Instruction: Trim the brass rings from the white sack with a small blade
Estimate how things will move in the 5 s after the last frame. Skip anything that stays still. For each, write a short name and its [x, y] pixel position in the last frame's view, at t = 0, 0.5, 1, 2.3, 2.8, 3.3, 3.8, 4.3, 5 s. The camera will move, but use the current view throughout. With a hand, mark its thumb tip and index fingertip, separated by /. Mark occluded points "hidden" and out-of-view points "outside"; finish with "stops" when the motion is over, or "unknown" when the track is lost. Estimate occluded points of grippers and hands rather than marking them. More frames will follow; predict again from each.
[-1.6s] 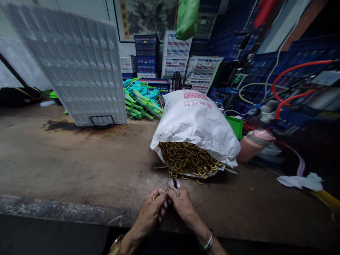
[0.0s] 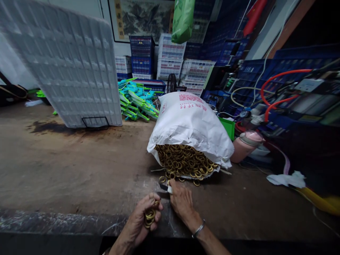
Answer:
small blade with white handle: [167, 188] [175, 188] [173, 189] [165, 202] [167, 196] [169, 187] [174, 190] [172, 189] [168, 193]
handful of brass rings: [150, 216] [148, 199] [151, 198] [146, 205] [145, 210] [148, 218] [146, 215] [149, 207] [147, 206]
brass ring: [162, 180] [152, 185] stops
brass ring: hidden [165, 195] [163, 195] [158, 201] [157, 204] hidden hidden hidden hidden
brass ring: hidden hidden hidden [167, 191] [167, 191] [166, 191] [166, 193] [161, 201] [158, 201]
left hand: [155, 197]/[158, 199] [159, 191]/[159, 192] [163, 192]/[161, 197] [157, 197]/[156, 206] [158, 203]/[157, 212] [153, 199]/[153, 205] [153, 197]/[151, 201] [161, 200]/[164, 199] [160, 199]/[159, 208]
right hand: [176, 193]/[168, 188] [167, 190]/[168, 196] [164, 190]/[167, 196] [169, 209]/[160, 204] [176, 203]/[169, 197] [170, 190]/[170, 188] [169, 190]/[170, 194] [162, 197]/[163, 198] [160, 194]/[162, 202]

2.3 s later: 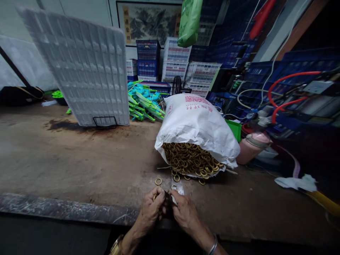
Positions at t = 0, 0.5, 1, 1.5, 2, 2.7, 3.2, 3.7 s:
small blade with white handle: [172, 198] [174, 192] [175, 184] [181, 187] [179, 185] [175, 188] [170, 198] [169, 199]
handful of brass rings: [155, 198] [154, 202] [156, 210] [155, 207] [157, 200] [155, 198] [155, 199] [155, 201]
brass ring: [174, 188] [174, 188] [173, 187] [173, 188] [169, 194] [167, 194] [163, 193] [163, 194]
left hand: [166, 191]/[164, 199] [166, 196]/[165, 204] [161, 193]/[161, 199] [161, 191]/[159, 195] [169, 194]/[171, 194] [168, 193]/[166, 202] [167, 192]/[165, 201] [166, 196]/[162, 205]
right hand: [175, 205]/[167, 199] [182, 199]/[175, 194] [176, 187]/[176, 185] [175, 186]/[177, 190] [169, 191]/[170, 193] [168, 189]/[169, 197] [175, 204]/[167, 199] [177, 207]/[169, 198]

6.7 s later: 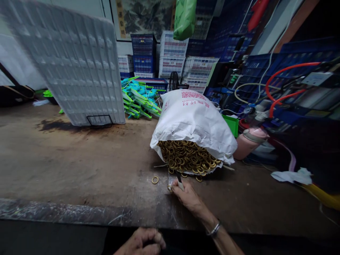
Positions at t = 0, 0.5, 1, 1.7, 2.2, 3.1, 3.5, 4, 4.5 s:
small blade with white handle: [180, 183] [179, 189] [179, 187] [176, 192] [170, 198] [169, 199] [168, 188] [155, 178] [172, 179]
brass ring: [155, 180] [155, 180] [155, 180] [155, 180] [155, 180] [155, 180] [155, 180] [158, 184] [162, 189]
brass ring: [170, 188] [169, 195] [170, 194] [169, 194] [164, 195] [164, 195] [168, 207] [147, 208] hidden
left hand: [161, 247]/[165, 249] [169, 194]/[168, 202] [167, 194]/[167, 200] [167, 192]/[166, 202] [166, 195]/[164, 201] [167, 199]/[165, 207] [166, 206]/[169, 216] [148, 197]/[149, 194] [159, 190]/[159, 186]
right hand: [172, 185]/[174, 190] [169, 195]/[174, 199] [170, 189]/[172, 195] [175, 193]/[171, 194] [179, 207]/[169, 198] [177, 207]/[168, 201] [175, 195]/[170, 191] [156, 183]/[157, 178] [163, 186]/[165, 188]

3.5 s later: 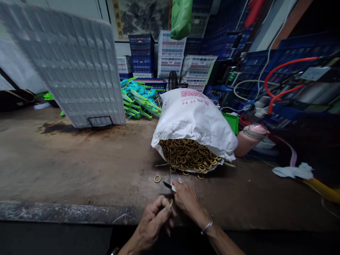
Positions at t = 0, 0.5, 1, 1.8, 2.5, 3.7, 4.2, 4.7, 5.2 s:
small blade with white handle: [171, 187] [157, 177] [174, 178] [175, 182] [171, 195] [172, 178] [185, 179] [187, 182] [180, 184]
brass ring: [157, 179] [161, 183] [164, 188] [166, 188] [163, 191] [160, 195] hidden hidden hidden
brass ring: [171, 204] [151, 206] hidden hidden hidden [155, 210] hidden hidden hidden
left hand: [170, 204]/[172, 213] [151, 195]/[152, 193] [162, 188]/[162, 185] [169, 190]/[167, 200] [167, 189]/[166, 196] [163, 193]/[164, 191] [168, 187]/[166, 187] [172, 196]/[175, 192] [176, 191]/[172, 195]
right hand: [178, 193]/[172, 189] [159, 182]/[159, 177] [165, 185]/[168, 187] [166, 184]/[169, 190] [176, 201]/[168, 196] [181, 180]/[175, 177] [174, 181]/[178, 187] [176, 184]/[179, 189] [173, 183]/[174, 191]

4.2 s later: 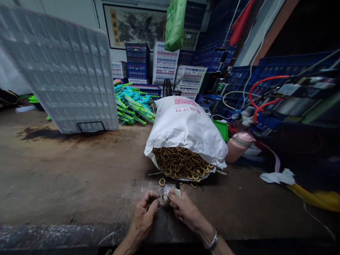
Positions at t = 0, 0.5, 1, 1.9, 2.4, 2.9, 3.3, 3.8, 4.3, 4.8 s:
small blade with white handle: [178, 189] [180, 192] [173, 194] [172, 195] [171, 192] [172, 189] [165, 200] [163, 202] [166, 186] [162, 184]
brass ring: [165, 198] [168, 202] [165, 202] [164, 200] [163, 197] [162, 196] [159, 201] [156, 200] [154, 207] hidden
brass ring: [162, 182] [162, 182] [162, 182] [162, 182] [162, 182] [162, 182] [162, 182] [162, 182] [162, 182] [160, 189]
left hand: [160, 199]/[159, 199] [165, 209]/[168, 205] [169, 203]/[165, 208] [167, 199]/[164, 211] [164, 197]/[161, 206] [163, 196]/[160, 204] [163, 201]/[159, 208] [161, 199]/[159, 206] [153, 204]/[158, 214] [148, 201]/[149, 205]
right hand: [167, 192]/[171, 198] [169, 196]/[172, 200] [165, 194]/[166, 202] [164, 194]/[166, 202] [163, 191]/[162, 199] [163, 186]/[163, 196] [172, 206]/[163, 201] [170, 208]/[160, 202] [172, 191]/[166, 182] [164, 187]/[164, 182]

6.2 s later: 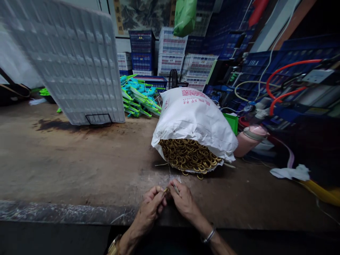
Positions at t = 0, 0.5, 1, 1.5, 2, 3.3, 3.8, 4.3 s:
small blade with white handle: [175, 188] [168, 195] [201, 178] [199, 180] [197, 182] [175, 188] [187, 181] [187, 177]
brass ring: [166, 191] [164, 190] [168, 199] hidden hidden hidden hidden hidden
brass ring: hidden hidden hidden [189, 185] [184, 186] [169, 183] [174, 193] hidden
left hand: [165, 190]/[163, 199] [164, 192]/[163, 200] [167, 194]/[170, 205] [167, 191]/[166, 195] [181, 185]/[180, 184] [175, 182]/[172, 189] [175, 190]/[172, 197] [169, 187]/[169, 186]
right hand: [169, 187]/[169, 192] [176, 203]/[166, 194] [204, 181]/[202, 172] [207, 185]/[201, 181] [188, 184]/[191, 191] [182, 195]/[174, 189] [194, 187]/[187, 180] [191, 181]/[188, 177]

